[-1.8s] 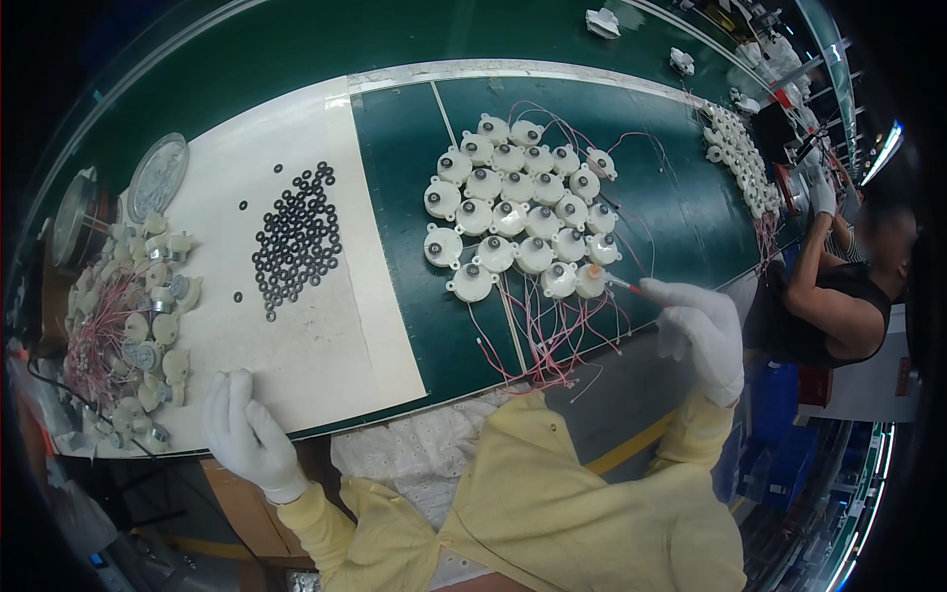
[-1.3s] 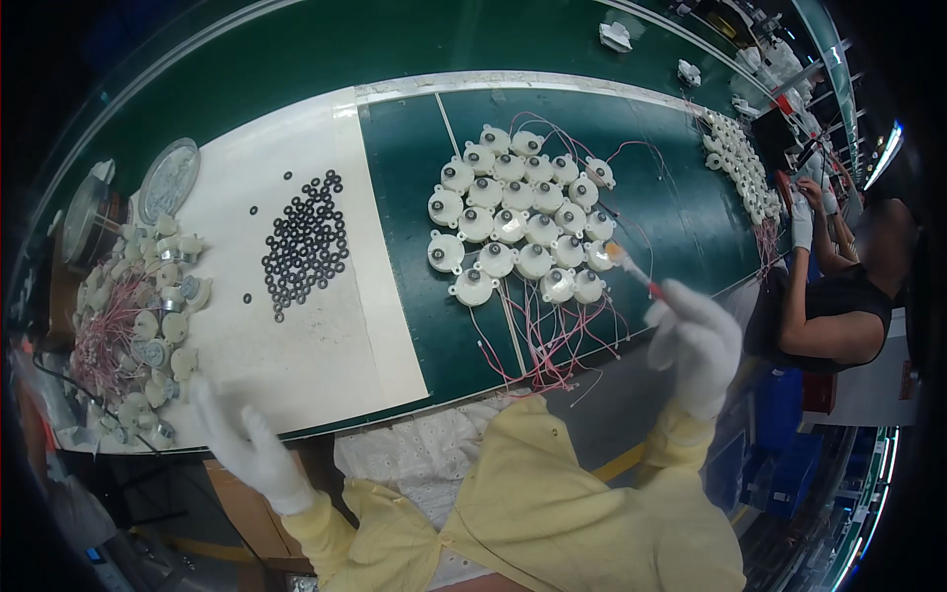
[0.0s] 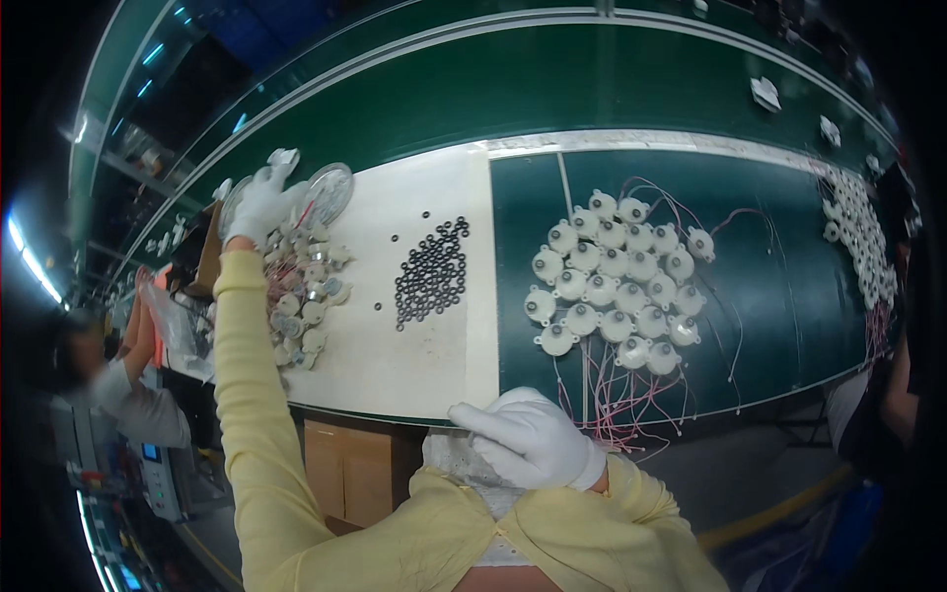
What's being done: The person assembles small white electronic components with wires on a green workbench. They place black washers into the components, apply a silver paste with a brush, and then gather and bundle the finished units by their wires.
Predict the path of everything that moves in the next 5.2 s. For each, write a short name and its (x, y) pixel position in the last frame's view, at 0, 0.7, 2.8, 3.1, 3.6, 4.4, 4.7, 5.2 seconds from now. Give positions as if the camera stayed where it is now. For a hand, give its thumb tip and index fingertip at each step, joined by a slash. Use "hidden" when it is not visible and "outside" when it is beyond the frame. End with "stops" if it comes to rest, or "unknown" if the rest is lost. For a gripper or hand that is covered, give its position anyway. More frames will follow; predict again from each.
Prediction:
batch of white motors with black washers: (616, 281) (622, 284) (787, 251) (833, 248) stops
left hand: (309, 184)/(290, 163) (513, 336)/(525, 231) (709, 253)/(713, 178) (754, 210)/(739, 191) (782, 144)/(760, 135) (579, 160)/(604, 112) (407, 425)/(412, 323) (292, 352)/(259, 322)
right hand: (482, 447)/(459, 404) (474, 444)/(456, 409) (739, 345)/(735, 322) (738, 351)/(745, 327) (725, 314)/(729, 263) (697, 271)/(702, 222) (729, 142)/(730, 126) (621, 99)/(615, 74)

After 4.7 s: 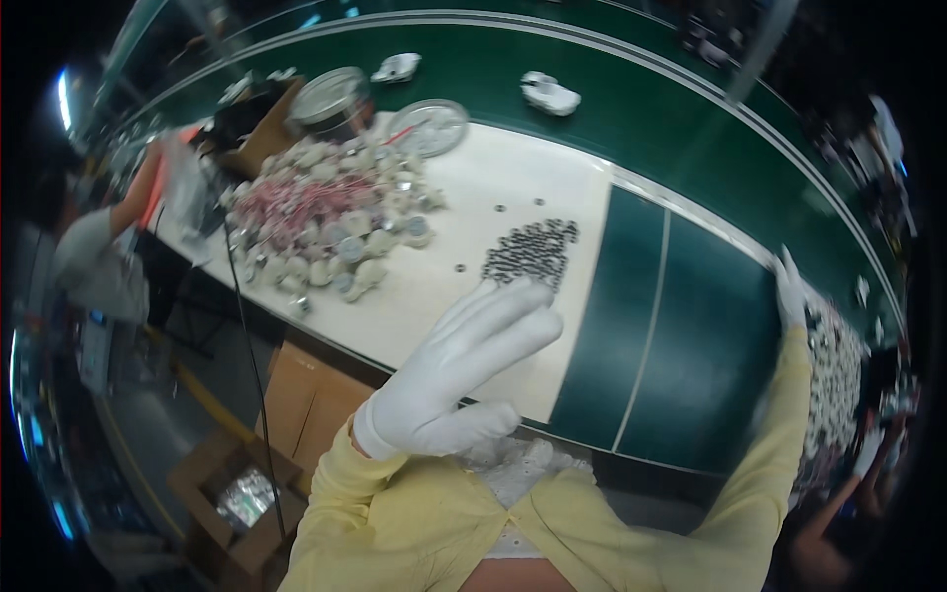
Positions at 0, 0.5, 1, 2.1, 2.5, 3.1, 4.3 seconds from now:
bundle of white motors with pink wires: (348, 215) (348, 215) (326, 232) (338, 233) (329, 234) (328, 236) (361, 215)
bundle of white motors with pink wires: (266, 207) (266, 207) (266, 207) (266, 207) (266, 207) (266, 207) (288, 195)
left hand: (517, 419)/(547, 316) (335, 281)/(312, 232) (268, 179)/(287, 168) (236, 243)/(234, 244) (196, 267)/(205, 265) (253, 210)/(257, 205) (229, 130)/(240, 142)
right hand: (777, 258)/(782, 245) (728, 189)/(729, 164) (321, 222)/(293, 178) (328, 216)/(312, 187) (322, 217)/(320, 192) (308, 224)/(295, 209) (370, 130)/(366, 129)

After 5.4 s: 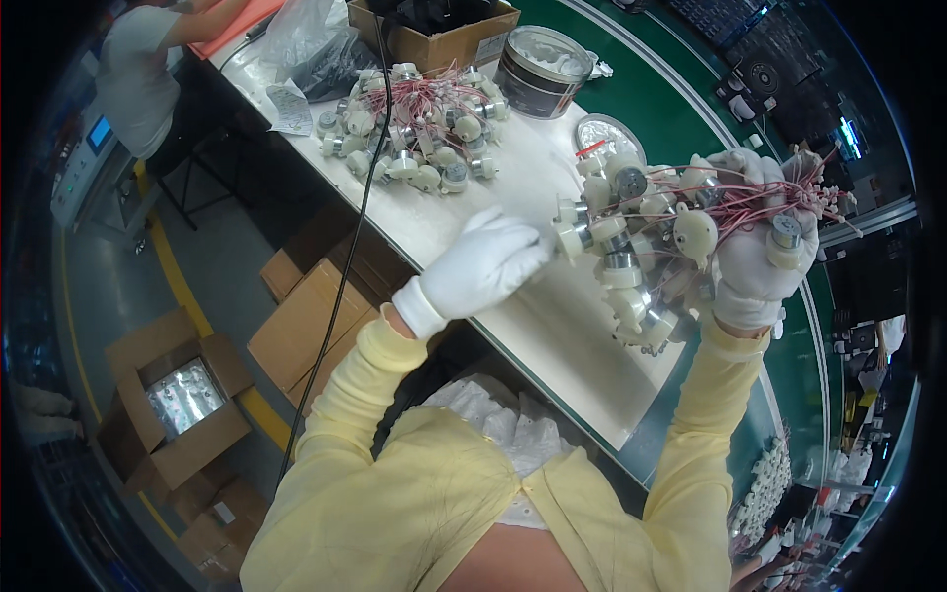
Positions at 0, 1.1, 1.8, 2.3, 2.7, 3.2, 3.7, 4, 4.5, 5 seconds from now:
bundle of white motors with pink wires: (673, 229) (548, 224) (621, 254) (621, 254) (621, 254) (621, 254) (557, 233) (547, 230) stops
single white motor with pink wire: hidden (508, 305) (680, 387) (709, 395) (738, 378) (738, 378) hidden hidden hidden hidden
small cutter blade: hidden hidden hidden hidden hidden (635, 273) (569, 209) (566, 225) (575, 224) (569, 215)
left hand: (539, 257)/(544, 252) (416, 319)/(432, 369) (701, 400)/(677, 408) (688, 356)/(684, 361) (734, 388)/(752, 351) (636, 213)/(639, 167) (535, 218)/(533, 184) (534, 224)/(532, 187) (526, 223)/(533, 189) (521, 219)/(530, 186)
right hand: (805, 210)/(799, 159) (587, 162)/(575, 124) (650, 405)/(668, 336) (699, 398)/(721, 372) (726, 385)/(692, 341) (647, 286)/(622, 270) (588, 224)/(582, 206) (582, 240)/(579, 226) (585, 236)/(580, 215) (586, 230)/(575, 221)

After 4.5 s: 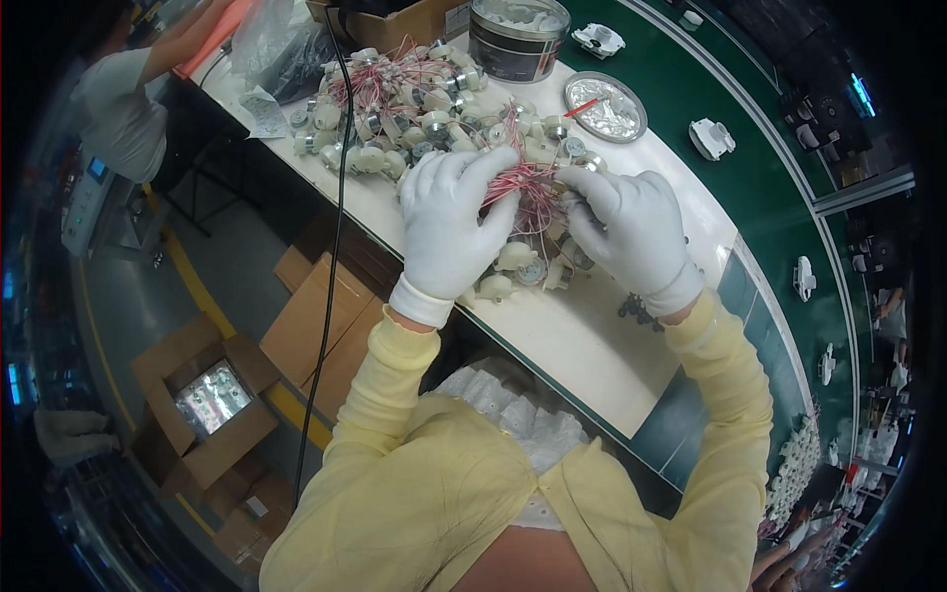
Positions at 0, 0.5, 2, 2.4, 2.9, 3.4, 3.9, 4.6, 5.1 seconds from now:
small cutter blade: (562, 192) (554, 183) (563, 186) (563, 189) (559, 186) (556, 188) (549, 186) (561, 181) (722, 191)
right hand: (575, 206)/(566, 182) (575, 198)/(563, 190) (584, 191)/(570, 196) (584, 194)/(567, 197) (580, 185)/(560, 192) (566, 176)/(554, 199) (551, 175)/(535, 198) (567, 163)/(585, 195) (727, 187)/(726, 221)

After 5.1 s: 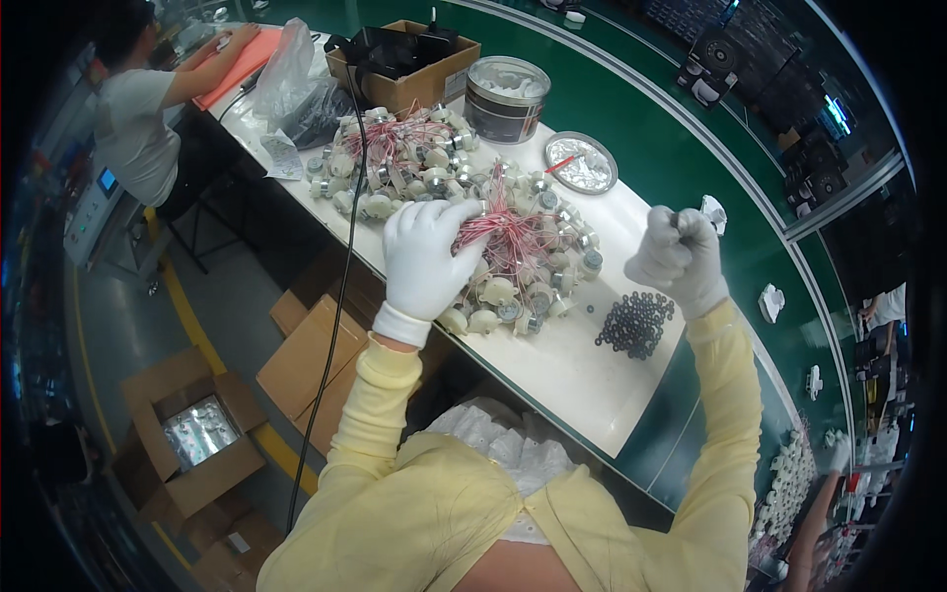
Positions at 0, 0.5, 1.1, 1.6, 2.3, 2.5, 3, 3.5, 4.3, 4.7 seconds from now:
small cutter blade: (673, 221) (672, 232) (524, 148) (491, 156) hidden hidden hidden hidden hidden hidden
left hand: (479, 238)/(475, 209) (496, 186)/(504, 158) (507, 257)/(522, 211) (490, 266)/(465, 175) (484, 273)/(450, 221) (485, 275)/(453, 223) (481, 269)/(462, 224) (464, 263)/(429, 210) (522, 208)/(530, 157) (547, 131)/(589, 86)
right hand: (678, 216)/(679, 245) (679, 226)/(670, 249) (525, 153)/(526, 152) (498, 132)/(493, 131) (481, 157)/(502, 153) (493, 145)/(509, 141) (303, 118)/(310, 115) (480, 110)/(456, 75) (540, 205)/(526, 194) (523, 198)/(502, 194)

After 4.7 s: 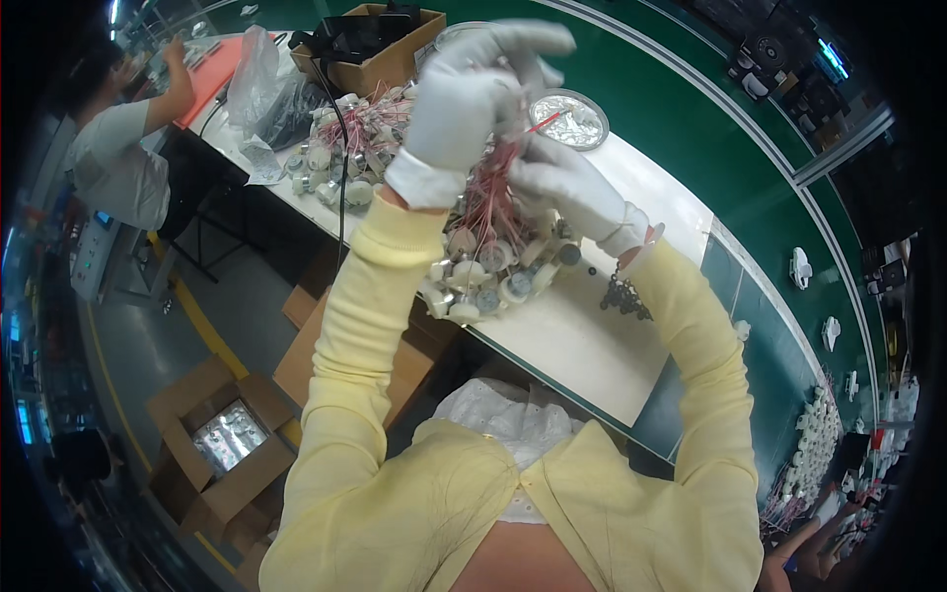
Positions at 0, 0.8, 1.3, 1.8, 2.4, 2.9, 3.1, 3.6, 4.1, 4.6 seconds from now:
left hand: (509, 88)/(548, 34) (521, 191)/(502, 162) (519, 161)/(488, 154) (505, 149)/(501, 139) (496, 204)/(486, 188) (503, 202)/(493, 199) (493, 188)/(484, 185) (507, 204)/(495, 186) (521, 182)/(508, 173) (510, 200)/(495, 189)
right hand: (500, 164)/(481, 163) (515, 177)/(504, 145) (493, 186)/(495, 180) (516, 166)/(517, 163) (509, 182)/(499, 158) (526, 162)/(515, 143) (542, 150)/(518, 128) (596, 129)/(565, 92) (526, 163)/(525, 114) (532, 165)/(518, 113)

